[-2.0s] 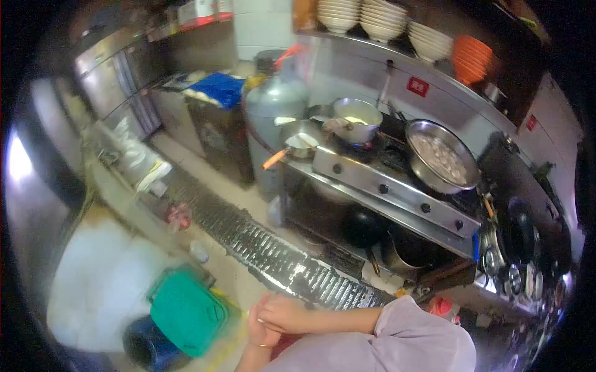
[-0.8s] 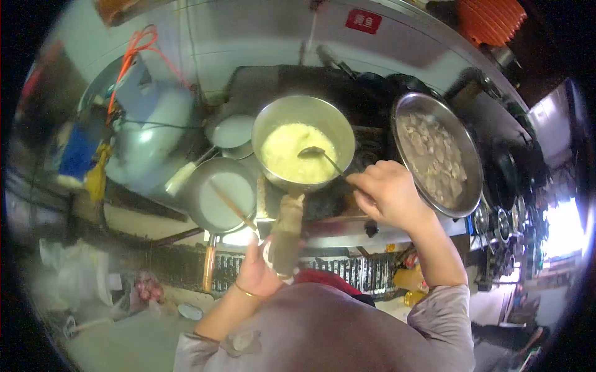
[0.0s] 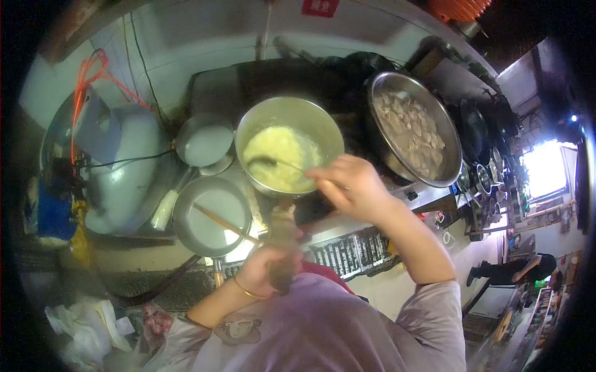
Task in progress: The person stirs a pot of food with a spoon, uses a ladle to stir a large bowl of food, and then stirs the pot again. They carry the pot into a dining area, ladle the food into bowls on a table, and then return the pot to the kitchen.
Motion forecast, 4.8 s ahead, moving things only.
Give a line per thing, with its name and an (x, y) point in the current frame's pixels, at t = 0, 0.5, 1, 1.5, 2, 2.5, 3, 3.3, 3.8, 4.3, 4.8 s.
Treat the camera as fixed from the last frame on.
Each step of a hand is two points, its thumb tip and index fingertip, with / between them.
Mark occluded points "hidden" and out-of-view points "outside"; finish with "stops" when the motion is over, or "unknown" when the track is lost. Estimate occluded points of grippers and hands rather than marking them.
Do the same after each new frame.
long metal spoon: (288, 166) (291, 154) (321, 154) (332, 174) (316, 202) (328, 190) (340, 199) (345, 185) (322, 194) (328, 195) (330, 181)
right hand: (322, 183)/(315, 174) (316, 177)/(314, 170) (330, 173)/(329, 167) (337, 192)/(339, 190) (330, 210)/(325, 202) (326, 198)/(320, 188) (343, 183)/(333, 181) (346, 188)/(344, 183) (332, 199)/(327, 194) (336, 199)/(337, 200) (333, 185)/(330, 174)

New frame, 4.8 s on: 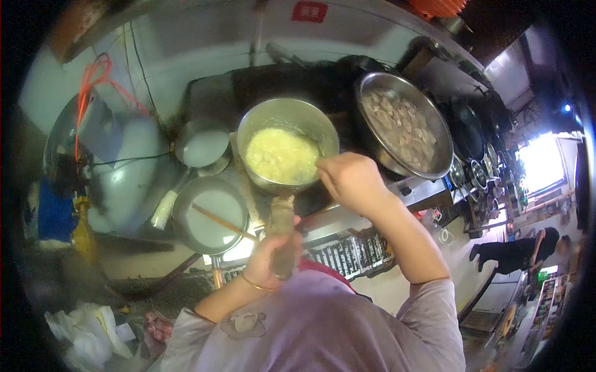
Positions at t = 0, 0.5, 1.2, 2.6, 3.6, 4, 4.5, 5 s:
long metal spoon: (318, 166) (312, 151) (286, 159) (305, 167) hidden hidden (285, 174) (285, 174)
crumpled white tissue: hidden hidden hidden (269, 282) (291, 291) (294, 292) (297, 294) (298, 295)
left hand: (284, 235)/(295, 218) (285, 236)/(298, 220) (280, 235)/(298, 220) (262, 267)/(265, 231) (298, 298)/(292, 296) (303, 299)/(296, 296) (300, 299)/(290, 295) (303, 303)/(295, 299)
right hand: (323, 175)/(320, 164) (327, 163)/(324, 159) (320, 168)/(313, 163) (322, 192)/(321, 184) (372, 364)/(372, 356) outside/(379, 368) (364, 371)/(369, 353) (369, 367)/(371, 345)

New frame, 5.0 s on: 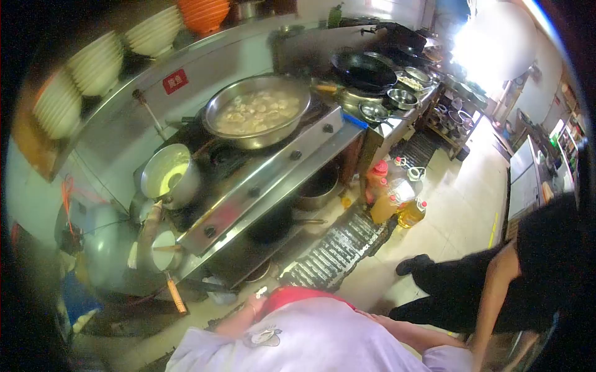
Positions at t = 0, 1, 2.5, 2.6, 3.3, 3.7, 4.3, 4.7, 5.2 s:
steel ladle: hidden hidden (367, 95) (363, 89) (288, 101) (259, 105) (273, 89) (274, 101) (270, 102)
left hand: (266, 298)/(262, 298) (224, 277)/(226, 278) (270, 262)/(271, 264) (270, 261)/(270, 262) (258, 263)/(262, 267) (262, 288)/(261, 290) (260, 284)/(262, 287) stops
right hand: (360, 340)/(347, 315) (315, 287)/(293, 259) (373, 114)/(372, 112) (372, 107)/(370, 104) (313, 92)/(304, 92) (281, 98)/(273, 98) (294, 88)/(293, 88) (286, 95)/(288, 99) (291, 92)/(286, 96)

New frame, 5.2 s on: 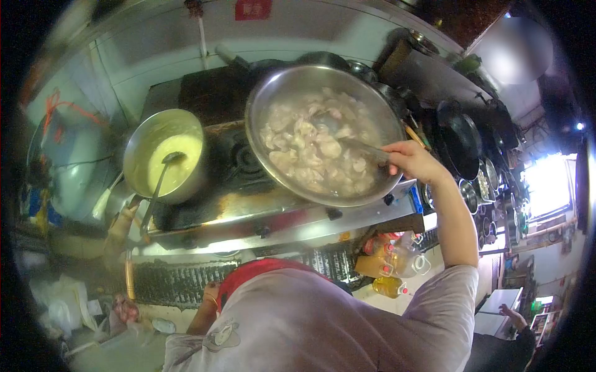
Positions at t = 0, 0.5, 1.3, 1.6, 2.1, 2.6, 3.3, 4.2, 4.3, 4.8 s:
steel ladle: (357, 144) (384, 118) (371, 148) (429, 174) (339, 171) (335, 109) (407, 171) (479, 156) (475, 179) (450, 197)
right hand: (392, 157)/(381, 153) (395, 125)/(390, 113) (402, 166)/(391, 153) (454, 196)/(445, 184) (390, 178)/(381, 169) (367, 130)/(356, 116) (402, 172)/(403, 177) (457, 177)/(457, 174) (451, 194)/(449, 192) (428, 205)/(426, 206)

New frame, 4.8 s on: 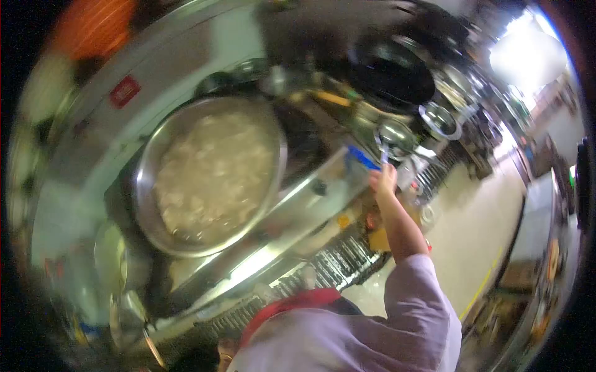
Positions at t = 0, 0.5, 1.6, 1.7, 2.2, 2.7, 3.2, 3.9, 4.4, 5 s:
long metal spoon: (120, 286) (120, 286) (112, 265) (108, 276) (115, 272) (106, 276) (110, 270) (106, 298) (105, 294) (107, 278)
steel ladle: (385, 151) (381, 172) hidden hidden hidden hidden hidden hidden hidden hidden
crumpled white tissue: hidden (221, 336) (123, 346) (121, 346) (122, 347) stops
left hand: (230, 338)/(229, 336) (223, 331)/(226, 332) (110, 329)/(117, 321) stops
right hand: (385, 162)/(385, 163) (282, 293)/(283, 294) (116, 289)/(111, 284) (109, 297)/(104, 291) (115, 291)/(108, 283) (104, 292)/(102, 287) (112, 292)/(108, 288) (102, 314)/(99, 309) (101, 309)/(100, 306) (105, 294)/(103, 290)

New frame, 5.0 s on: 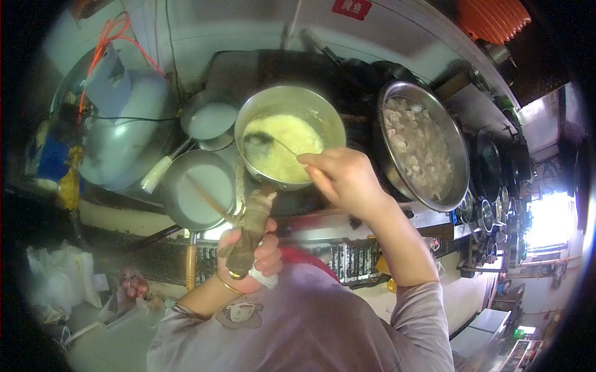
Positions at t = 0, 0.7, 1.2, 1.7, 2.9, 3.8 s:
long metal spoon: (287, 149) (322, 147) (311, 133) (293, 160) (317, 155) (334, 147)
left hand: (234, 230)/(273, 225) (233, 230)/(273, 225) (235, 230)/(275, 224) (236, 231)/(277, 225) (242, 239)/(264, 240) (243, 238)/(263, 234)
right hand: (310, 172)/(308, 164) (341, 185)/(340, 172) (327, 161)/(327, 150) (320, 175)/(316, 164) (352, 157)/(343, 155) (357, 170)/(353, 161)

